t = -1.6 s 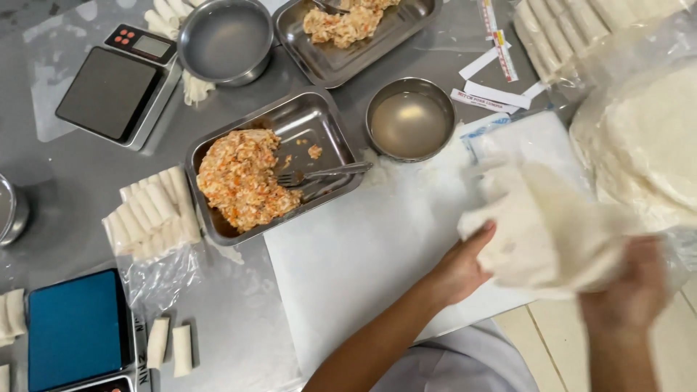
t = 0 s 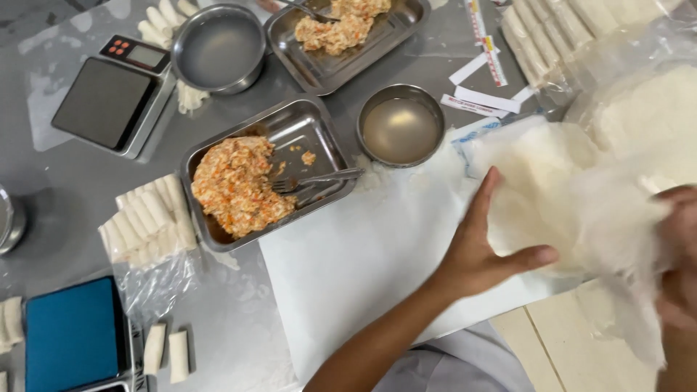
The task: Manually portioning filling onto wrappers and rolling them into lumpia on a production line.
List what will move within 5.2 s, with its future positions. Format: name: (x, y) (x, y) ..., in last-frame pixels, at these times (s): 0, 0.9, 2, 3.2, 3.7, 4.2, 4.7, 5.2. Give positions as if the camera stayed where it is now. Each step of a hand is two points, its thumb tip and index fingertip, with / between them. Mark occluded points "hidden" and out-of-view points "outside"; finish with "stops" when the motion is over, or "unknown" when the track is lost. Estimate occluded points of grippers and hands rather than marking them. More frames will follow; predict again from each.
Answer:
thin white lumpia wrapper: (621, 245) (327, 336) (314, 308) (298, 312) stops
metal fork: (313, 181) (313, 181) (313, 181) (313, 181) (313, 181) (313, 181) (310, 169) (295, 169)
left hand: (536, 249)/(494, 174) (358, 314)/(352, 292) (368, 319)/(318, 271) (366, 318)/(312, 278) (362, 314)/(299, 283) (354, 314)/(297, 285) (351, 315)/(313, 292) (340, 314)/(312, 293)
right hand: (653, 220)/(632, 221) (396, 256)/(385, 251) (393, 167)/(406, 136) (333, 266)/(318, 219) (357, 206)/(357, 142) (322, 279)/(301, 247) (324, 151)/(325, 151) (316, 166)/(306, 162)

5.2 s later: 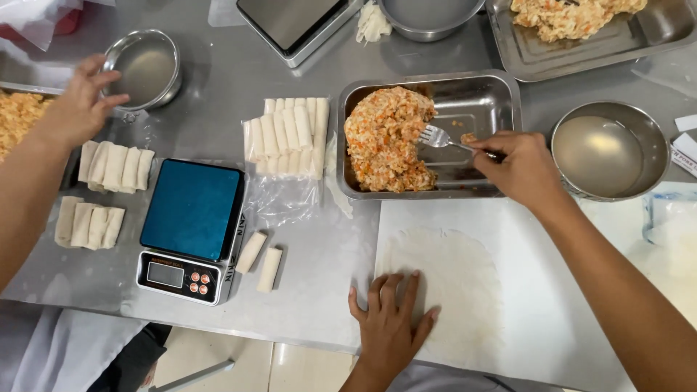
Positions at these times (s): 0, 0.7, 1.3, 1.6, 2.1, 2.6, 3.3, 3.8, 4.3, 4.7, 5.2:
thin white lumpia wrapper: (441, 296) (441, 296) (441, 296) (441, 296) (441, 296) (441, 296) (441, 296) (436, 279) (439, 292) (435, 284) (425, 291)
metal fork: (460, 145) (493, 280) (498, 325) (508, 310) (458, 142) (486, 179) (519, 268) (461, 151) stops
portion of orange meat filling: hidden (445, 282) (446, 324) (449, 327) (450, 324) (450, 324) (450, 324) (433, 301) (447, 315) (443, 301) (436, 304)
left hand: (437, 307)/(416, 273) (434, 341)/(408, 301) (445, 347)/(424, 304) (445, 347)/(422, 307) (420, 345)/(402, 314) (385, 327)/(380, 323) (438, 346)/(441, 356) (408, 282)/(414, 263) (424, 329)/(430, 320) (406, 320)/(418, 303) (409, 318)/(420, 302)
right hand: (477, 151)/(468, 142) (512, 283)/(515, 292) (512, 327)/(537, 338) (528, 305)/(558, 318) (468, 136)/(485, 151) (510, 183)/(528, 198) (548, 272)/(554, 273) (445, 294)/(435, 275) (470, 318)/(456, 309) (485, 305)/(467, 287) (469, 307)/(456, 303)

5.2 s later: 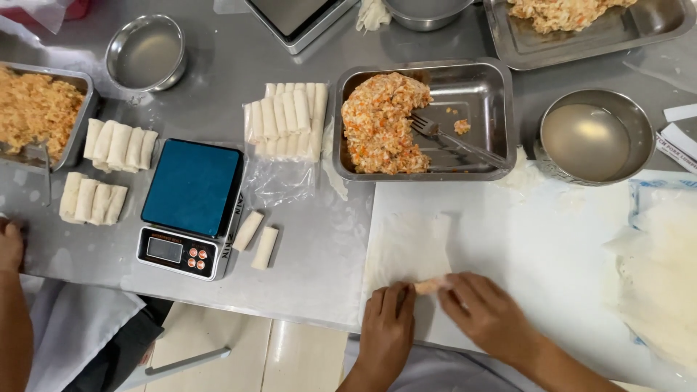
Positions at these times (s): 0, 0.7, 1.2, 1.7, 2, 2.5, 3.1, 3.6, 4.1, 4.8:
thin white lumpia wrapper: (414, 267) (422, 255) (429, 254) (427, 250) (425, 254) (424, 249) (429, 238) (425, 238) (423, 232) (423, 222)
left hand: (401, 302)/(412, 285) (433, 293)/(431, 272) (428, 291)/(437, 287) (427, 292)/(436, 286) (430, 293)/(436, 279) (450, 289)/(437, 269) (414, 271)/(426, 264) (408, 251)/(411, 251) (411, 247)/(415, 238) (407, 228)/(410, 220)
right hand: (459, 291)/(447, 287) (450, 282)/(436, 272) (558, 179)/(588, 166) (438, 259)/(421, 213) (420, 262)/(399, 219) (430, 297)/(421, 231) (449, 281)/(435, 269) (437, 246)/(436, 246) (438, 242)/(430, 238) (437, 226)/(429, 219)

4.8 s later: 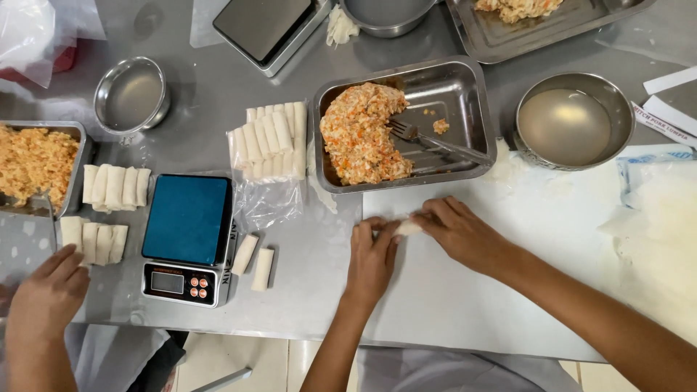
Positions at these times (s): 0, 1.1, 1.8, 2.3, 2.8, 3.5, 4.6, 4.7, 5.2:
thin white lumpia wrapper: (407, 228) (259, 264) (247, 265) stops
thin white lumpia wrapper: hidden hidden outside outside (652, 310) (542, 293) (428, 280) (430, 277) (434, 281)
left hand: (396, 234)/(398, 225) (273, 264)/(252, 252) (526, 317)/(521, 283) (643, 285)/(628, 256) (636, 320)/(609, 304) (521, 289)/(506, 288) (444, 294)/(424, 244) (443, 294)/(426, 244) (460, 303)/(428, 244)
right hand: (425, 229)/(416, 222) (376, 317)/(360, 289) (653, 279)/(666, 266) outside (606, 317)/(648, 283) (548, 311)/(555, 279) (420, 302)/(426, 242) (418, 301)/(426, 237) (432, 263)/(441, 217)

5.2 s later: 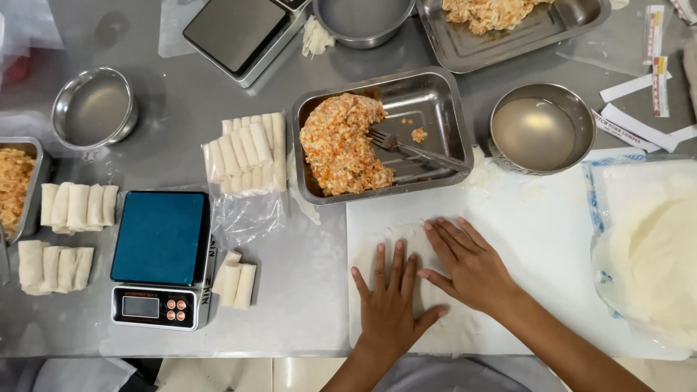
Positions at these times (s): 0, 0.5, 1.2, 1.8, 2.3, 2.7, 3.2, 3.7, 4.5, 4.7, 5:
metal fork: (415, 150) (415, 150) (415, 150) (415, 150) (410, 133) (408, 156) (413, 146) (405, 138) (474, 302) (473, 312) (475, 297)
portion of orange meat filling: hidden hidden hidden hidden hidden hidden (370, 142) (366, 132) (427, 317) stops
left hand: (450, 309)/(415, 253) (434, 304)/(399, 258) (422, 301)/(383, 253) (425, 305)/(386, 257) (424, 307)/(393, 263) (421, 307)/(390, 270) (419, 314)/(391, 277) (414, 337)/(403, 312) (421, 345)/(417, 345) stops
right hand: (420, 271)/(426, 225) (504, 174)/(538, 137) (419, 267)/(420, 212) (410, 234)/(404, 200) (435, 142)/(425, 136) (425, 157)/(425, 157) (429, 146)/(424, 152) (414, 138)/(414, 142) (486, 304)/(503, 308) (489, 308)/(510, 314) (487, 299)/(508, 303)

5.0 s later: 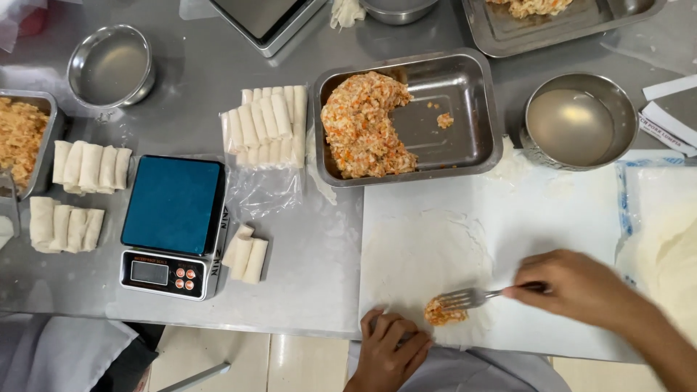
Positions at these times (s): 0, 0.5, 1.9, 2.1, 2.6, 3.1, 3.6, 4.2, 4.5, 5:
thin white lumpia wrapper: (427, 278) (427, 278) (427, 278) (427, 278) (427, 263) (434, 269) (431, 268) (413, 266) (430, 267) (436, 257)
metal fork: (490, 294) (471, 119) (482, 292) (492, 225) (456, 151) stops
portion of orange meat filling: (444, 311) (446, 309) (447, 313) (448, 315) (446, 307) (444, 300) (437, 292) hidden hidden hidden
small lump of orange filling: (444, 120) (429, 112) hidden hidden hidden hidden hidden hidden hidden hidden
left hand: (432, 339)/(425, 340) (433, 339)/(425, 340) (435, 341)/(437, 337) (437, 336)/(436, 344) (402, 276)/(407, 256) (412, 310)/(418, 302) (410, 317)/(416, 293) (388, 318)/(391, 302) (423, 308)/(430, 302) (443, 300)/(443, 288)
right hand: (502, 297)/(523, 303) (483, 120)/(501, 133) (500, 294)/(511, 296) (519, 230)/(524, 235) (432, 300)/(425, 276) (473, 299)/(463, 290) (477, 306)/(458, 278) (450, 302)/(428, 288) (445, 298)/(437, 290) (503, 212)/(503, 187)

